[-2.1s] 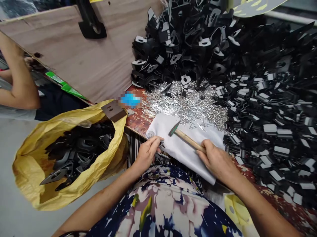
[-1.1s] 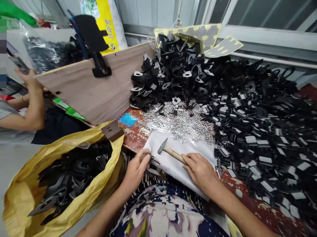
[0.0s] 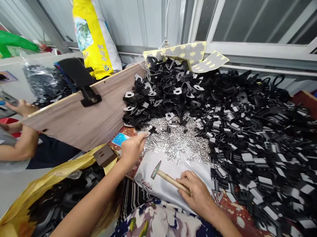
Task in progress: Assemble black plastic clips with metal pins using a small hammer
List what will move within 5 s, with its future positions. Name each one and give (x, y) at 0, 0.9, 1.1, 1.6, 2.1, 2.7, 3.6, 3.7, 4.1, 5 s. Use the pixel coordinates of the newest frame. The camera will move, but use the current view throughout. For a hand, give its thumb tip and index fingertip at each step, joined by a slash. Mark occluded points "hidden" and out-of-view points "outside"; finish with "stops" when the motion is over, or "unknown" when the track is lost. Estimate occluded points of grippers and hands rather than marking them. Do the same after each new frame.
small hammer with wooden handle: (173, 182) (184, 186) stops
black clip plate with hole: (152, 131) (150, 168) (161, 174) (157, 192) (167, 183) (179, 177) (173, 168) (172, 168) (170, 168) (163, 163)
small black hinge piece: hidden (172, 123) (169, 129) (183, 200) (177, 185) (178, 182) (169, 174) (168, 175) (168, 174) (159, 168)
left hand: (146, 139)/(148, 135) (148, 157)/(150, 162) (149, 169)/(151, 165) (150, 194)/(160, 193) (152, 189)/(162, 193) (177, 182)/(175, 186) (169, 177)/(168, 178) (169, 177)/(167, 179) (169, 176)/(166, 178) (161, 167)/(156, 172)
right hand: (184, 190)/(176, 185) (173, 124)/(171, 123) (176, 130)/(172, 129) (186, 195)/(178, 195) (177, 189)/(172, 188) (188, 174)/(182, 171) (186, 155)/(181, 154) (186, 152)/(184, 152) (192, 157)/(191, 156) (186, 167)/(183, 170)

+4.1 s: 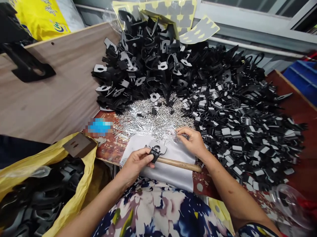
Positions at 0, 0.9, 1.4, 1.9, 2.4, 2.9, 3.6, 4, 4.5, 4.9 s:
small hammer with wooden handle: (174, 163) (174, 163) (174, 163) (169, 161) (166, 160) (163, 159) (162, 161) (163, 160) (170, 162) (170, 162)
black clip plate with hole: (157, 149) (150, 144) (149, 147) (149, 153) (146, 155) (126, 167) (135, 173) (130, 176) hidden hidden
small black hinge piece: (155, 155) (145, 151) (141, 154) (147, 156) hidden hidden hidden hidden hidden hidden
silver metal pin: hidden (168, 144) (169, 139) (150, 151) hidden hidden hidden hidden hidden hidden
left hand: (156, 156)/(153, 159) (147, 149)/(142, 155) (138, 145)/(141, 151) (147, 144)/(151, 149) (149, 146)/(146, 153) (121, 164)/(125, 161) (133, 165)/(137, 164) (126, 166)/(132, 167) (88, 166)/(91, 167) (127, 157)/(128, 162)
right hand: (179, 136)/(178, 135) (173, 146)/(170, 149) (174, 140)/(171, 142) (153, 150)/(153, 153) (152, 152)/(150, 157) (163, 162)/(164, 158) (170, 166)/(157, 157) (166, 164)/(157, 156) (155, 113)/(154, 113) (157, 96)/(154, 96)

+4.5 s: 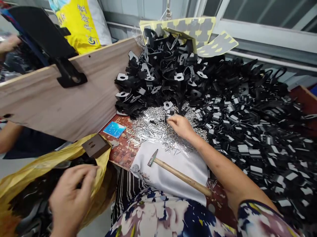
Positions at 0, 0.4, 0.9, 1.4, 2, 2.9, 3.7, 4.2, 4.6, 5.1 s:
black clip plate with hole: (168, 106) (170, 103) (149, 152) (153, 166) (177, 164) (169, 162) (176, 161) (172, 161) (171, 163) (174, 164)
small black hinge piece: hidden hidden (184, 121) (179, 127) (181, 173) (168, 170) (173, 170) (169, 169) (166, 171) (168, 172)
silver metal pin: hidden hidden hidden hidden hidden hidden hidden hidden (187, 139) (184, 154)
left hand: (105, 171)/(106, 171) (140, 165)/(140, 170) (147, 159)/(149, 164) (144, 169)/(145, 173) (180, 175)/(178, 176) (167, 172)/(165, 173) (180, 170)/(171, 178) (172, 169)/(165, 175) (167, 166)/(162, 172) (168, 165)/(167, 170)
right hand: (169, 122)/(166, 122) (171, 105)/(168, 105) (163, 135)/(156, 132) (182, 131)/(178, 125) (184, 162)/(178, 160) (194, 156)/(189, 155) (182, 177)/(173, 169) (189, 147)/(184, 146) (190, 142)/(186, 140) (189, 153)/(189, 151)

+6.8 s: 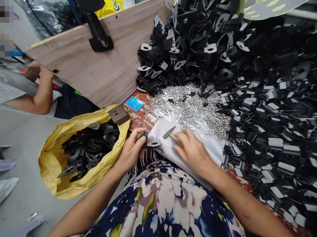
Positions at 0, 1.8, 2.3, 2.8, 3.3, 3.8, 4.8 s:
small hammer with wooden handle: (185, 146) (193, 154) stops
black clip plate with hole: hidden hidden hidden (215, 84) (220, 92) (182, 132) (181, 138)
small black hinge piece: hidden hidden hidden hidden hidden (258, 112) (217, 134)
right hand: (176, 146)/(176, 141) (201, 88)/(206, 82) (213, 88)/(211, 86) (209, 83)/(211, 82) (228, 93)/(221, 85) (252, 118)/(248, 107) (219, 135)/(220, 135)

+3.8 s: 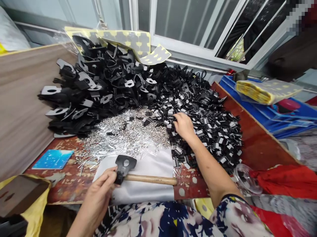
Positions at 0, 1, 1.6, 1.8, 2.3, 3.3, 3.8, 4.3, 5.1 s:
black clip plate with hole: (125, 165) (123, 174) (142, 156) (146, 158) (137, 124) (142, 161) (137, 166) (135, 169) (132, 167)
small black hinge piece: (174, 118) (157, 148) (156, 153) (156, 155) (155, 160) (140, 170) (137, 177) (133, 178) (126, 178)
left hand: (117, 172)/(120, 174) (118, 180)/(120, 181) (145, 160)/(142, 160) (146, 164)/(141, 163) (134, 129)/(134, 131) (140, 169)/(144, 169) (135, 177)/(135, 185) (136, 176)/(135, 179) (134, 175)/(128, 185)
right hand: (173, 124)/(168, 118) (158, 147)/(159, 147) (149, 178)/(142, 185) (146, 182)/(140, 189) (154, 161)/(152, 158) (147, 169)/(138, 164) (150, 169)/(143, 166) (151, 159)/(148, 160) (145, 164)/(139, 163)

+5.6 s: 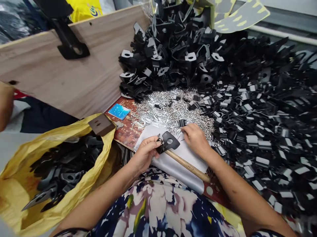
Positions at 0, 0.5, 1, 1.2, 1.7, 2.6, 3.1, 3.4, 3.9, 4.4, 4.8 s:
small hammer with wooden handle: (182, 162) (182, 162) hidden hidden hidden (178, 152) (168, 163) (172, 156) (187, 154) stops
black clip plate with hole: (169, 141) (168, 137) (163, 133) (163, 133) (163, 136) (147, 161) (146, 160) (141, 158) hidden hidden hidden
black clip plate with hole: hidden hidden hidden hidden hidden hidden hidden hidden hidden (208, 90) (171, 139)
silver metal pin: (181, 131) (167, 145) hidden hidden hidden hidden hidden hidden hidden hidden hidden
left hand: (162, 142)/(160, 147) (165, 138)/(166, 144) (163, 137)/(157, 143) (162, 137)/(156, 144) (161, 137)/(157, 146) (144, 153)/(150, 157) (143, 153)/(147, 158) (137, 151)/(139, 152) (157, 148)/(158, 147) (159, 149)/(159, 150) (161, 141)/(166, 140)
right hand: (186, 132)/(181, 131) (174, 145)/(171, 145) (161, 147)/(158, 150) (160, 149)/(155, 148) (161, 143)/(163, 150) (185, 160)/(178, 148) (181, 167)/(171, 155) (172, 160)/(168, 152) (231, 122)/(221, 122) (209, 88)/(207, 87) (185, 140)/(178, 142)

